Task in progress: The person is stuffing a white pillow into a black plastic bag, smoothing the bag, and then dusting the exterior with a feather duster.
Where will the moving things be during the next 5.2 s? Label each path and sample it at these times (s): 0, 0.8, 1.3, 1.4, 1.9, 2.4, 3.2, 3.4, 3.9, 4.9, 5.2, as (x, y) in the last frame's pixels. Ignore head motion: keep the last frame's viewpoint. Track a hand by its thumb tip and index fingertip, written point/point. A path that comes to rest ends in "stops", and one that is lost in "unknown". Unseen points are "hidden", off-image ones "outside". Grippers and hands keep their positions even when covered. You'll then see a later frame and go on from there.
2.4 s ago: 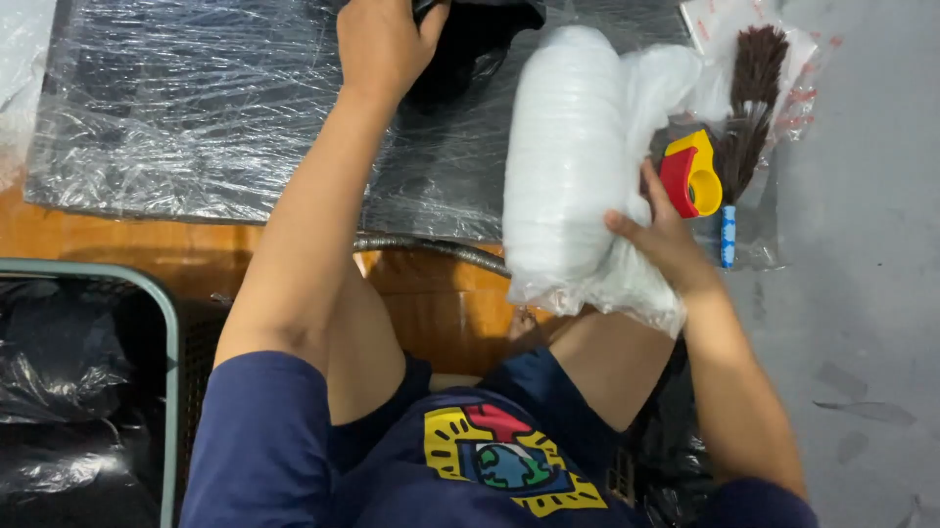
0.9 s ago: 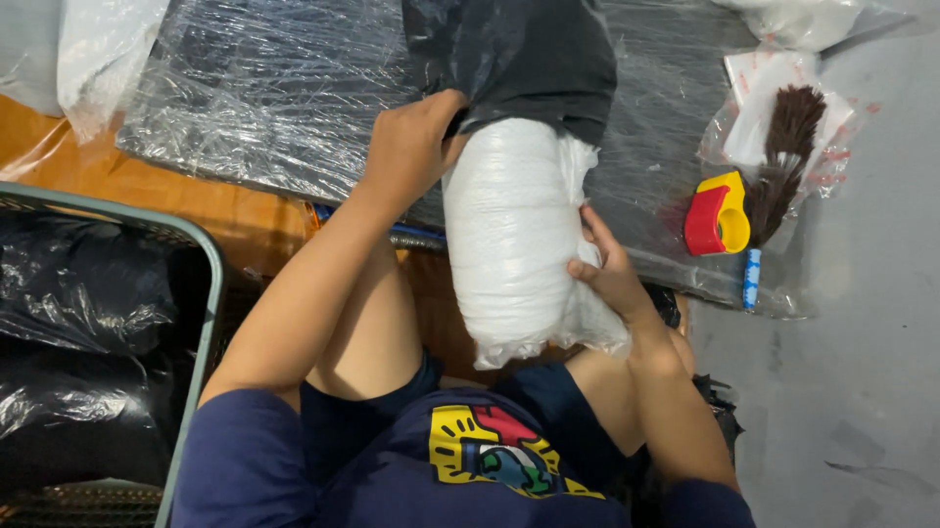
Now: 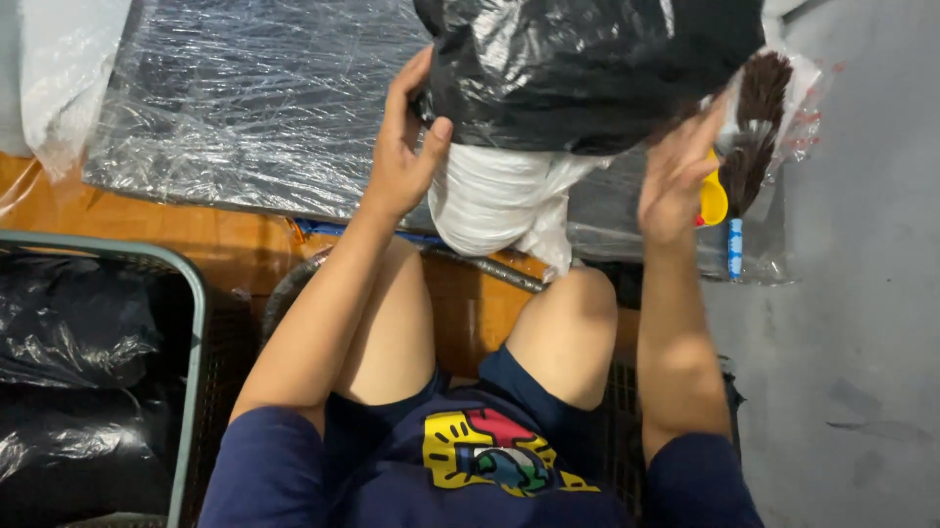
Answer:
white plastic-wrapped pillow: (502, 191) (509, 216) (518, 219) (513, 225) (512, 225) (505, 229) (509, 235) (510, 233) (508, 234) (523, 255) (518, 261)
black plastic bag: (587, 70) (604, 64) (604, 67) (594, 78) (596, 82) (561, 86) (568, 84) (562, 88) (567, 84) (557, 97) (565, 109)
left hand: (450, 121)/(434, 62) (463, 78)/(474, 66) (417, 72)/(446, 86) (455, 58)/(473, 51) (473, 55)/(486, 42) (393, 58)/(480, 56) (482, 169)/(430, 80) (438, 137)/(430, 144) (448, 158)/(431, 71) (501, 241)/(447, 133) (500, 246)/(450, 141)
right hand: (715, 174)/(716, 87) (596, 140)/(693, 83) (594, 146)/(697, 91) (584, 154)/(682, 91) (583, 164)/(683, 100) (568, 170)/(617, 117) (579, 185)/(635, 111) (590, 174)/(639, 103) (597, 174)/(619, 100) (533, 233)/(562, 171) (530, 243)/(553, 184)

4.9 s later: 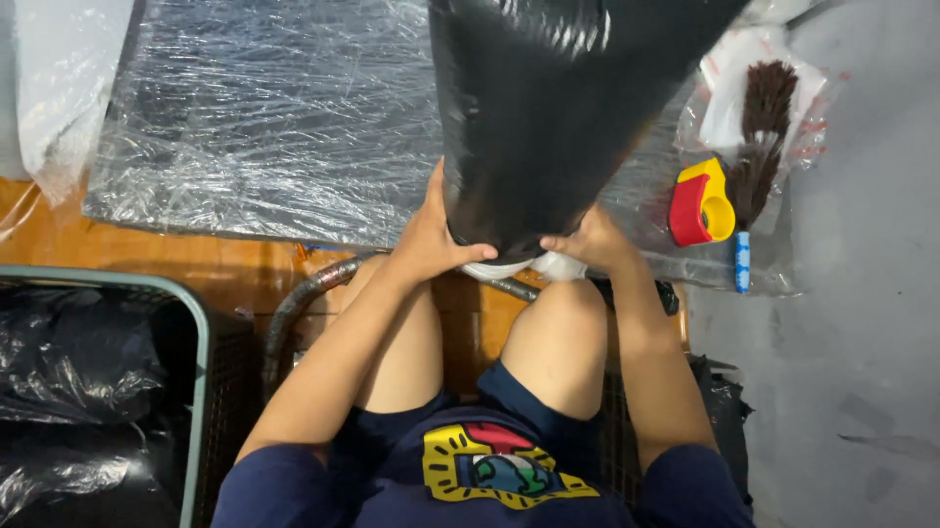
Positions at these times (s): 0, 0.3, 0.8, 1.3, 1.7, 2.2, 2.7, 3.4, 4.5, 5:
white plastic-wrapped pillow: (521, 268) (517, 274) (505, 228) (472, 202) (483, 215) (481, 219) (484, 225) (486, 213) (490, 231) (463, 232)
black plastic bag: (551, 110) (559, 121) (504, 102) (475, 94) (483, 100) (475, 97) (478, 102) (476, 93) (481, 108) (456, 112)
left hand: (499, 257)/(441, 150) (498, 261)/(445, 157) (440, 172)/(425, 168) (499, 228)/(433, 161) (486, 226)/(472, 178) (488, 226)/(471, 177) (486, 226)/(467, 183) (484, 223)/(464, 177) (492, 226)/(469, 189) (458, 225)/(416, 189)
right hand: (532, 245)/(559, 182) (529, 255)/(551, 194) (571, 199)/(559, 189) (483, 219)/(513, 173) (522, 206)/(520, 198) (500, 162)/(503, 165) (497, 194)/(501, 189) (522, 148)/(523, 132) (513, 196)/(506, 187) (502, 222)/(504, 205)

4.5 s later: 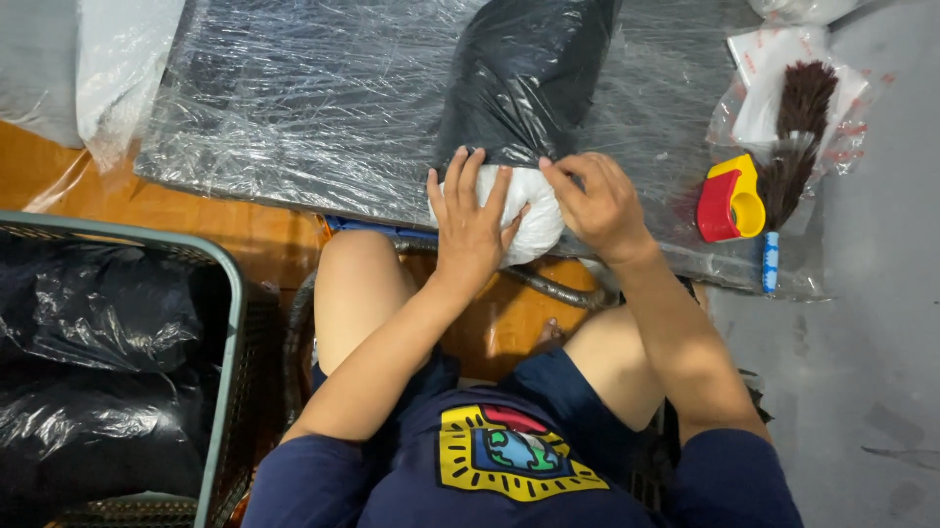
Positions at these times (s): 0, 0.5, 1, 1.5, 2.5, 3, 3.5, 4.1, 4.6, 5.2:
white plastic-wrapped pillow: (526, 208) (500, 207) (445, 199) (445, 197) (499, 201) (493, 198) (498, 198) (494, 191) (508, 195) (473, 181)
black plastic bag: (526, 85) (500, 88) (469, 84) (444, 81) (504, 82) (500, 80) (503, 84) (505, 123) (559, 191) (483, 99)
left hand: (527, 205)/(508, 166) (493, 202)/(456, 164) (423, 191)/(404, 167) (440, 171)/(376, 145) (466, 193)/(453, 146) (468, 185)/(447, 144) (475, 181)/(452, 141) (485, 190)/(452, 140) (486, 180)/(453, 137) (469, 190)/(421, 148)
right hand: (551, 173)/(545, 163) (539, 198)/(542, 181) (450, 191)/(489, 146) (508, 151)/(542, 123) (512, 220)/(556, 165) (499, 214)/(549, 165) (504, 207)/(551, 170) (503, 210)/(553, 179) (765, 334)/(769, 333) (845, 446)/(848, 451)

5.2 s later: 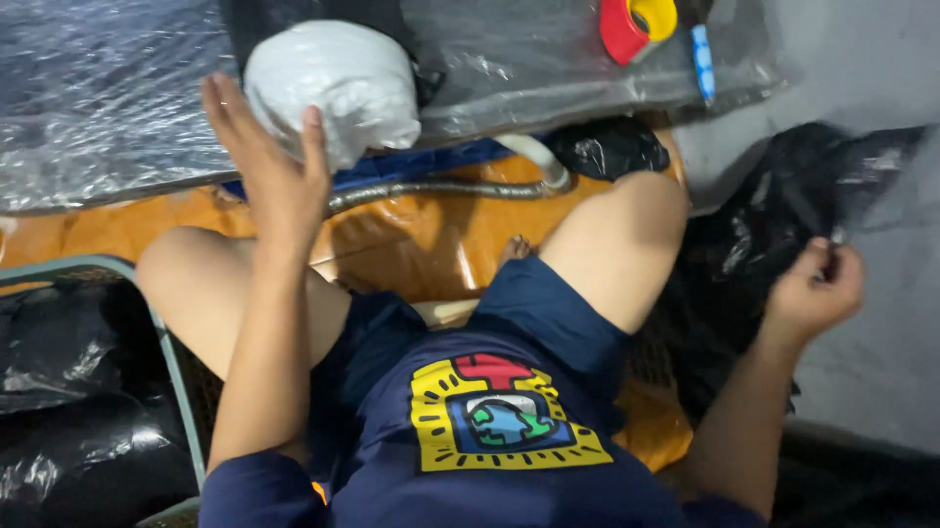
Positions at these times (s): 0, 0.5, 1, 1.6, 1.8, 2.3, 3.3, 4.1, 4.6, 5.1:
black plastic bag: (815, 191) (425, 113) (381, 154) (476, 223) (392, 264) (400, 253) (369, 254) (391, 194) (387, 183) (383, 176)
left hand: (311, 112)/(226, 81) (409, 199)/(397, 174) (377, 266)/(351, 234) (320, 218)/(310, 148) (377, 211)/(390, 113) (283, 209)/(287, 201) (273, 202)/(279, 194) (263, 131)/(289, 139) (251, 126)/(263, 131) (259, 121)/(254, 122)
right hand: (820, 247)/(824, 251) (421, 296)/(411, 251) (515, 176)/(522, 161) (600, 146)/(596, 134) (489, 180)/(469, 170) (509, 194)/(526, 191) (352, 197)/(342, 181) (392, 82)/(413, 51) (396, 51)/(394, 29) (406, 40)/(404, 30)

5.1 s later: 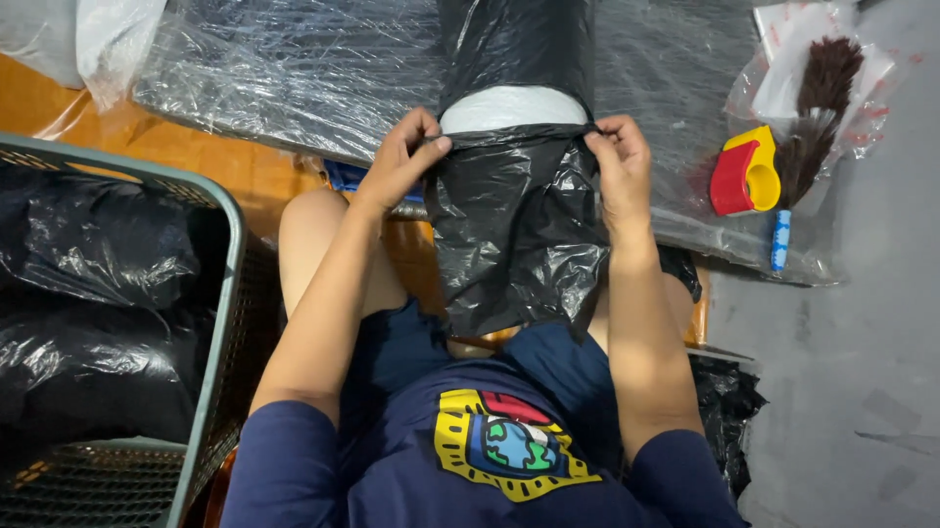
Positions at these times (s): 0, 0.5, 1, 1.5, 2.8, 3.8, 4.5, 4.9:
white plastic-wrapped pillow: (514, 110) (514, 110) hidden hidden (622, 94) (553, 87) (647, 86) (641, 93)
black plastic bag: (515, 44) (515, 44) (515, 44) (515, 26) (572, 170) (558, 209) stops
black plastic bag: (517, 227) (509, 221) (515, 224) (538, 219) (635, 9) (568, 8) (584, 27) (581, 30)
left hand: (446, 143)/(437, 141) (433, 95)/(428, 108) (442, 133)/(427, 133) (444, 96)/(444, 131) (566, 101)/(532, 31) (542, 113)/(498, 101) (544, 105)/(503, 120) (540, 98)/(512, 108)
right hand: (591, 137)/(593, 130) (583, 134)/(591, 125) (586, 130)/(593, 133) (614, 106)/(598, 133) (733, 75)/(704, 45) (650, 89)/(645, 67) (654, 101)/(657, 96) (630, 117)/(661, 62)

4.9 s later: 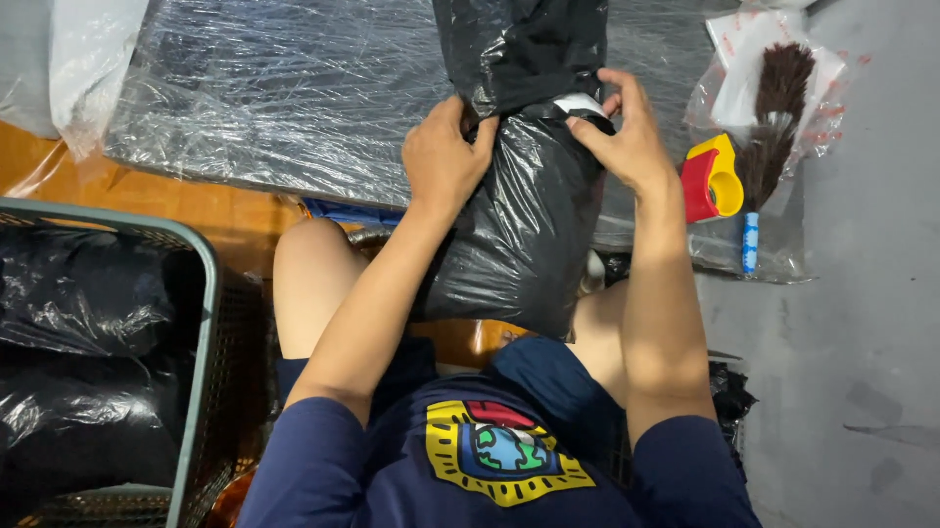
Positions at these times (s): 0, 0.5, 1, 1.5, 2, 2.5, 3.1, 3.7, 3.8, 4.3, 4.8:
black plastic bag: (517, 223) (515, 227) (510, 232) (514, 233) (487, 219) (484, 247) (485, 249) (497, 253) (502, 257) (506, 241) (519, 234)
black plastic bag: (521, 51) (515, 56) (519, 52) (492, 42) (466, 40) (450, 45) (464, 43) (483, 46) (482, 47) (521, 55) (542, 65)
left hand: (490, 116)/(465, 127) (495, 133)/(464, 136) (510, 138)/(464, 99) (530, 132)/(517, 89) (474, 123)/(451, 71) (524, 162)/(510, 113) (525, 150)/(507, 99) (532, 189)/(515, 148) (541, 191)/(526, 148) (586, 200)/(581, 146) (505, 167)/(473, 118)
right hand: (579, 127)/(601, 75) (562, 110)/(595, 105) (567, 100)/(590, 101) (585, 113)/(582, 86) (540, 118)/(545, 108) (532, 103)/(535, 95) (537, 122)/(543, 114) (550, 115)/(550, 92) (543, 116)/(543, 93) (579, 136)/(577, 134) (587, 164)/(598, 150)

